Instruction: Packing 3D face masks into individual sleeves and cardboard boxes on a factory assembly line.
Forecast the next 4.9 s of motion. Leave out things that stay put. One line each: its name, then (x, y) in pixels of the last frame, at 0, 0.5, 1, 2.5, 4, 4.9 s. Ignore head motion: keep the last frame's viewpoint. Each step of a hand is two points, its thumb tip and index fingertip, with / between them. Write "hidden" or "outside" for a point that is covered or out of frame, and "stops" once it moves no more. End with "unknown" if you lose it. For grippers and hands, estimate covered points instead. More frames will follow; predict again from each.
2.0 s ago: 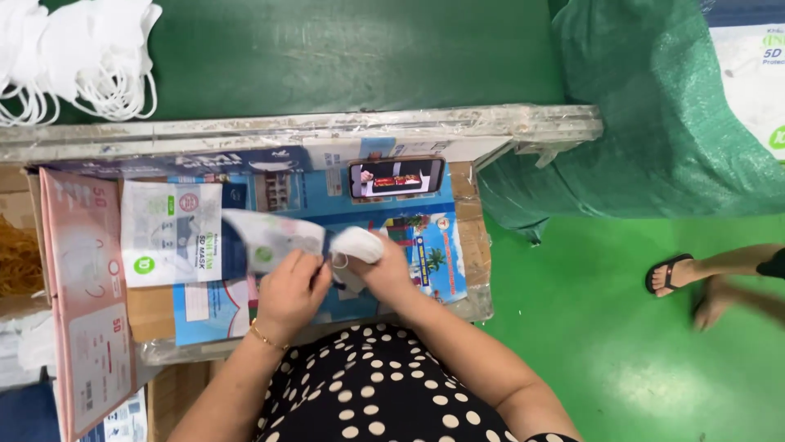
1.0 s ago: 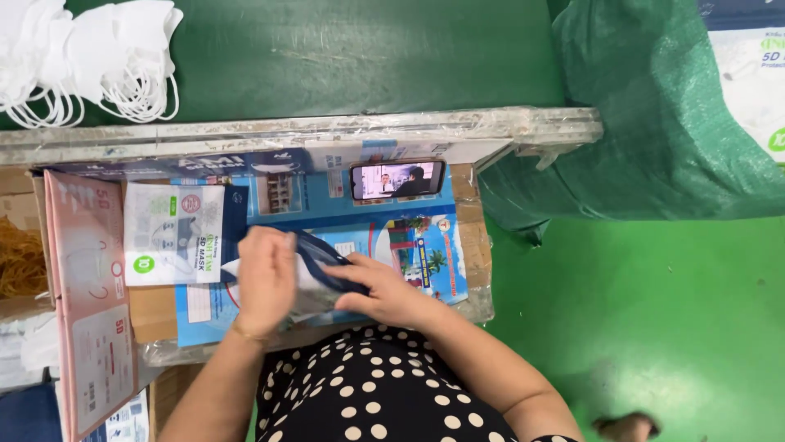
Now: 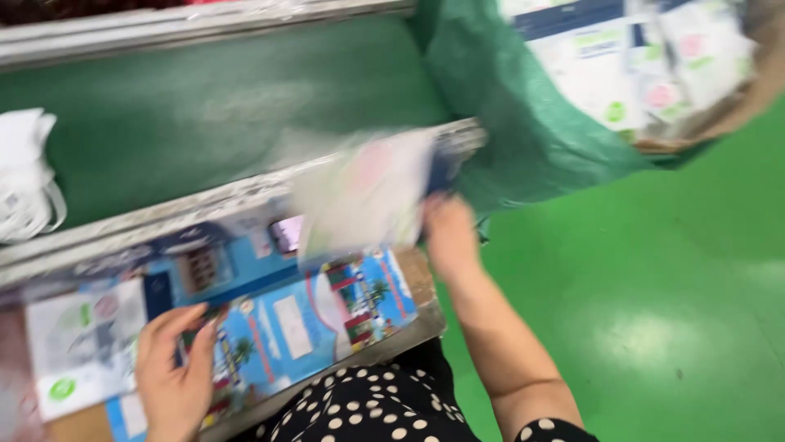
white and navy mask sleeve: (368, 196) hidden hidden outside hidden hidden
stack of white masks: (24, 169) (24, 169) (24, 169) (24, 169) (75, 131) (269, 332)
left hand: (218, 326)/(210, 309) (282, 310)/(265, 290) (290, 293)/(276, 275) (296, 288)/(285, 273) (125, 154)/(111, 140) (295, 342)/(284, 295)
right hand: (421, 211)/(416, 204) outside/(340, 356) outside/(307, 367) (560, 51)/(564, 26) (329, 324)/(318, 307) (306, 338)/(293, 306)

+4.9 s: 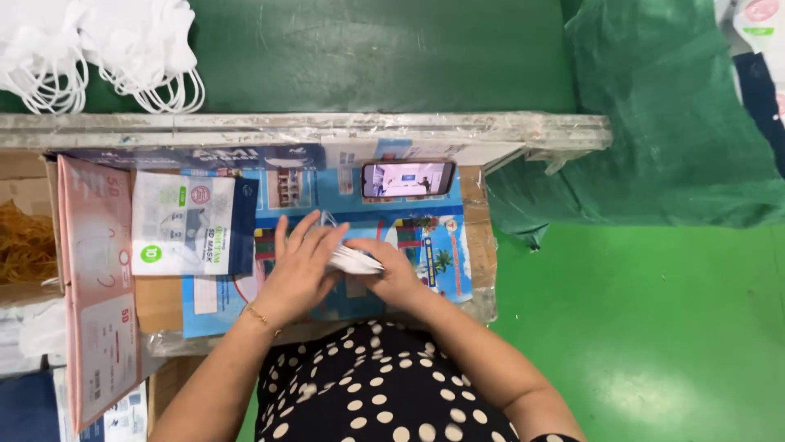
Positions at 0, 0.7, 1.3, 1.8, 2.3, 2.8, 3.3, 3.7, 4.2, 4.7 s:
white and navy mask sleeve: (193, 225) (172, 219) (243, 237) (273, 243) (301, 290) (311, 288) (328, 297) (336, 300) (348, 296) (347, 290)
stack of white masks: (352, 259) (371, 239) (310, 276) (343, 246) (346, 287) hidden hidden hidden hidden hidden
left hand: (341, 275)/(347, 228) (243, 225)/(234, 211) (293, 255)/(281, 249) (322, 256)/(311, 260) (330, 263)/(329, 260) (318, 255)/(314, 255) (321, 273)/(323, 259) (330, 278)/(330, 269) (337, 281)/(336, 270) (331, 270)/(329, 267)
right hand: (351, 275)/(349, 241) (387, 248)/(382, 236) (327, 283)/(326, 262) (337, 264)/(335, 253) (348, 299)/(342, 290) (341, 296)/(337, 281) (351, 291)/(347, 257) (351, 286)/(348, 263) (351, 279)/(347, 271) (366, 285)/(370, 277)

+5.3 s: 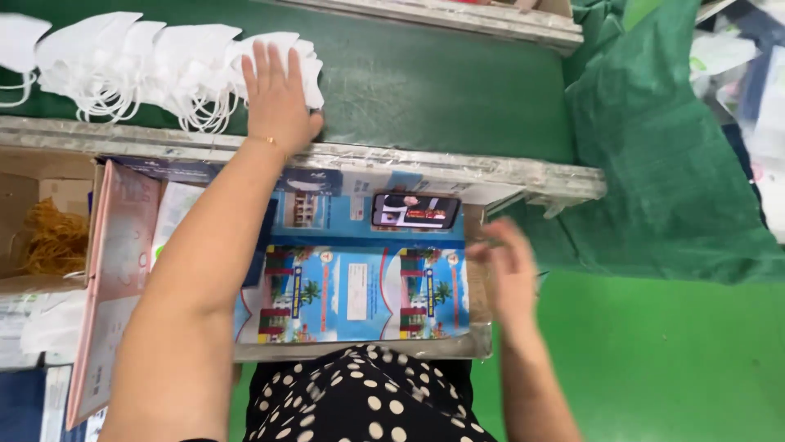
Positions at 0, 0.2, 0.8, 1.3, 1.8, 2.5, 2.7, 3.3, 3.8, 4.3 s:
white and navy mask sleeve: (175, 219) (175, 219) (175, 219) (175, 219) (175, 219) (217, 233) (276, 246) (317, 276) (343, 294) (357, 305)
stack of white masks: (280, 71) (272, 47) (358, 273) (368, 285) (368, 293) (344, 311) (328, 298) (355, 270) hidden hidden
left hand: (317, 112)/(289, 55) (288, 72)/(283, 35) (323, 281)/(308, 229) (349, 289)/(365, 253) (304, 271)/(310, 247) (254, 240)/(245, 246) (312, 267)/(308, 265) (331, 268)/(322, 252) (329, 266)/(323, 258) (346, 291)/(347, 284)
right hand: (496, 253)/(499, 227) (431, 284)/(426, 268) (381, 287)/(382, 264) (356, 308)/(370, 268) (391, 304)/(376, 288) (361, 321)/(353, 301) (338, 308)/(342, 286) (349, 298)/(343, 285) (352, 309)/(353, 282) (358, 297)/(358, 285)

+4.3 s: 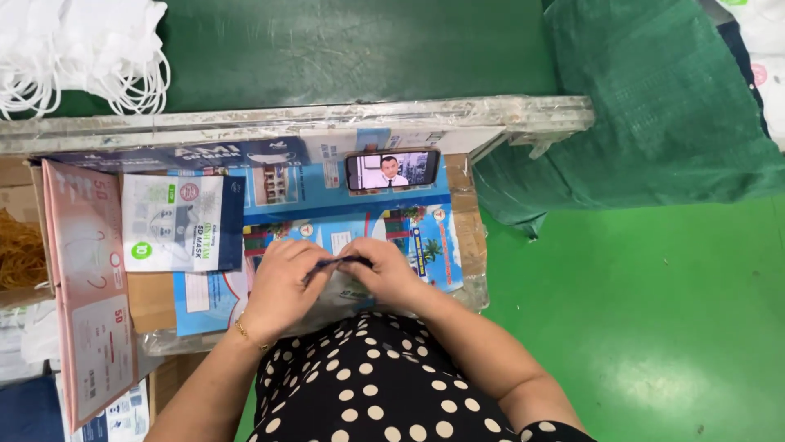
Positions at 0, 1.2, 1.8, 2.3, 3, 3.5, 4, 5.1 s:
white and navy mask sleeve: (183, 222) (183, 222) (183, 222) (172, 227) (233, 230) (285, 248) (301, 287) (665, 54)
stack of white masks: (119, 49) (323, 147) (348, 250) (500, 304) (296, 277) (355, 246) (344, 267) hidden
left hand: (329, 270)/(328, 262) (308, 176)/(309, 147) (347, 275)/(352, 222) (234, 244)/(224, 222) (284, 243)/(276, 247) (326, 252)/(320, 248) (324, 247)/(323, 245) (218, 113)/(162, 44)
right hand: (343, 274)/(342, 261) (407, 231)/(436, 175) (350, 269)/(348, 236) (409, 296)/(403, 287) (325, 284)/(327, 251) (346, 271)/(341, 261) (356, 288)/(345, 281) (629, 170)/(606, 135)

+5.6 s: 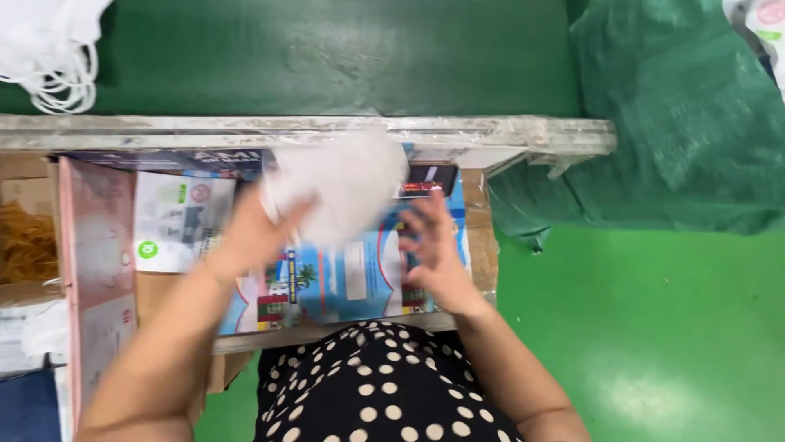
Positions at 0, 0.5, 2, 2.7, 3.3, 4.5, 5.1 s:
white and navy mask sleeve: (186, 222) (186, 222) (189, 224) (312, 252) (347, 295) hidden hidden
stack of white masks: (337, 184) (364, 270) (328, 319) (375, 248) hidden hidden hidden
stack of white masks: (51, 47) (51, 47) (51, 47) (51, 47) (51, 47) (191, 21) (361, 246)
left hand: (308, 204)/(310, 185) (350, 297)/(352, 240) (252, 229)/(240, 238) (344, 267)/(334, 268) (337, 261)/(338, 258) (208, 69)/(168, 3) (331, 261)/(324, 218)
right hand: (405, 260)/(428, 200) (367, 290)/(370, 252) (365, 310)/(351, 294) (356, 254)/(365, 242) (356, 299)/(359, 294) (627, 207)/(622, 172) (378, 262)/(380, 233)

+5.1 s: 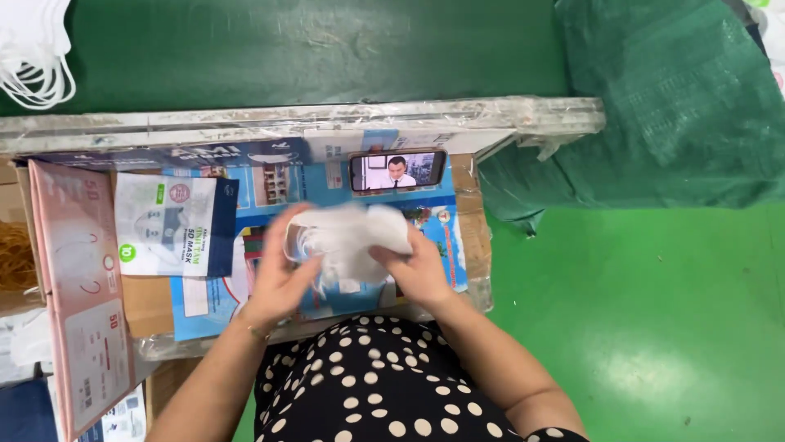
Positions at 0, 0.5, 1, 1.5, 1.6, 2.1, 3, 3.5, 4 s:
white and navy mask sleeve: (177, 226) (177, 226) (177, 226) (184, 229) (182, 225) (258, 238) (329, 283) (353, 296) (349, 293)
stack of white masks: (350, 242) (365, 263) (369, 275) (371, 254) (386, 228) (317, 265) hidden hidden hidden
left hand: (323, 260)/(314, 217) (348, 272)/(360, 221) (358, 285)/(371, 236) (240, 232)/(235, 216) (235, 228)/(228, 214) (312, 242)/(305, 245) (322, 250)/(313, 237) (345, 276)/(343, 269) (331, 269)/(330, 265)
right hand: (373, 258)/(373, 228) (364, 274)/(365, 237) (363, 284)/(359, 267) (398, 252)/(396, 241) (387, 255)/(381, 234) (336, 261)/(343, 243) (354, 282)/(350, 261) (357, 274)/(354, 264) (371, 285)/(382, 283)

